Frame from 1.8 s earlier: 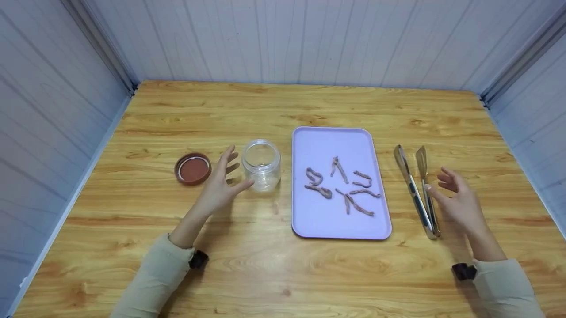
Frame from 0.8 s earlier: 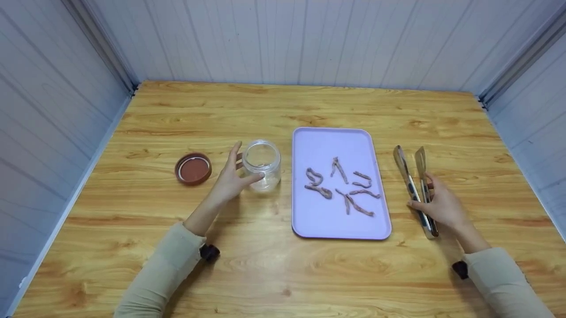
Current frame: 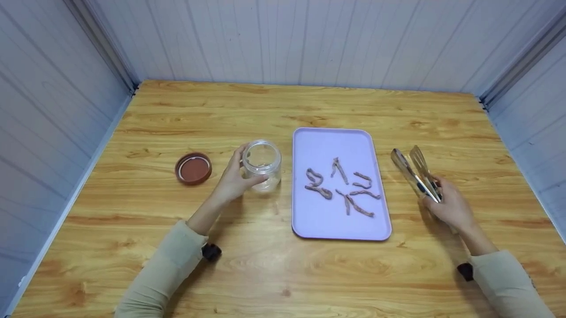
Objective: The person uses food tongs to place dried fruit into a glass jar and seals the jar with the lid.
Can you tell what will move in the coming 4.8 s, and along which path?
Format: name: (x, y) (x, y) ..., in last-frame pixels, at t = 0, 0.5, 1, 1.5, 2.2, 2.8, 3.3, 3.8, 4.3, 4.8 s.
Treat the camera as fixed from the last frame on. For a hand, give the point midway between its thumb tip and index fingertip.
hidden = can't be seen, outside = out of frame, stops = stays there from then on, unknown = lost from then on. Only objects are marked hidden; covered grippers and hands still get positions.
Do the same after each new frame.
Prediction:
metal food tongs: (425, 184) (419, 174) (402, 182) (381, 192) (368, 198) (363, 199) (361, 199) (362, 199) (370, 192) (376, 175)
looped dried fruit strip: (321, 191) (321, 191) (321, 191) (321, 191) (321, 191) (321, 191) (321, 191) (320, 193) (325, 185) (332, 167)
right hand: (425, 184) (422, 180) (411, 189) (392, 198) (378, 202) (373, 203) (372, 203) (375, 203) (383, 197) (389, 181)

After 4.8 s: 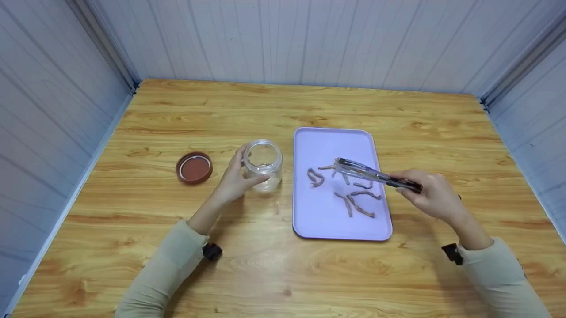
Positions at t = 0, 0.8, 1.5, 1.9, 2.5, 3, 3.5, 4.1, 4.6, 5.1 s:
metal food tongs: (378, 176) (363, 148) (326, 139) (308, 145) (312, 140) (348, 135) (377, 151) (379, 179) (374, 183) (372, 185)
looped dried fruit strip: (333, 167) (316, 142) (279, 141) (263, 151) hidden hidden hidden hidden hidden hidden
right hand: (391, 182) (377, 152) (339, 142) (321, 146) (325, 142) (357, 140) (385, 158) (386, 184) (381, 189) (379, 191)

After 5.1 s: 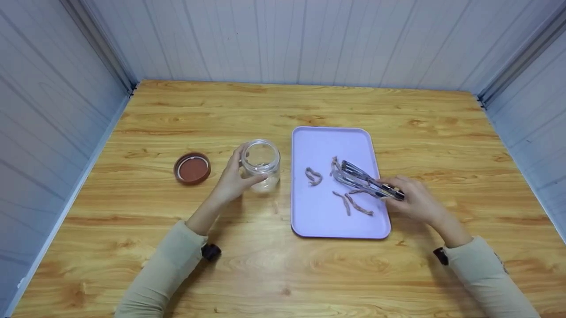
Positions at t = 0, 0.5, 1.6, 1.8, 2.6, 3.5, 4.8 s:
metal food tongs: (370, 183) (370, 183) (372, 183) (372, 183) (382, 171) (365, 151) (315, 152)
long dried fruit strip: (340, 168) (339, 168) (338, 170) (338, 169) (342, 152) (318, 137) (267, 146)
right hand: (377, 189) (379, 190) (381, 190) (381, 190) (390, 178) (375, 158) (326, 156)

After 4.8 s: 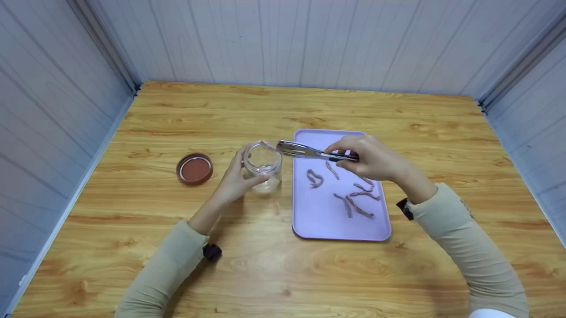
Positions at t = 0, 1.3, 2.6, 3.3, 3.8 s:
metal food tongs: (317, 154) (363, 154) (364, 181) stops
right hand: (328, 158) (371, 161) (374, 187) stops

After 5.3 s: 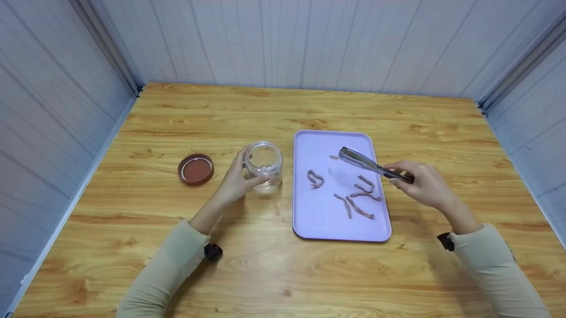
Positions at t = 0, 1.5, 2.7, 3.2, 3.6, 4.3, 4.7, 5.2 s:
metal food tongs: (376, 167) (337, 146) (328, 146) (360, 159) (376, 172) (391, 186) stops
short dried fruit strip: (338, 158) (298, 139) hidden hidden hidden hidden hidden hidden
right hand: (385, 175) (347, 152) (337, 153) (368, 165) (384, 179) (400, 192) stops

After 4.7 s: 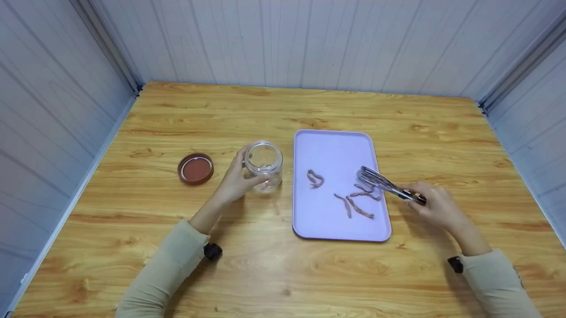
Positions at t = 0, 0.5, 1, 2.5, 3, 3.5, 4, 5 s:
metal food tongs: (392, 186) (391, 188) (393, 185) (382, 163) (370, 150) (351, 144) (326, 145) (293, 154)
U-shaped dried fruit strip: (365, 186) (366, 186) (365, 181) (354, 159) (339, 147) (320, 143) (296, 146) (269, 183)
right hand: (400, 194) (400, 195) (402, 192) (391, 170) (379, 158) (361, 152) (335, 151) (303, 159)

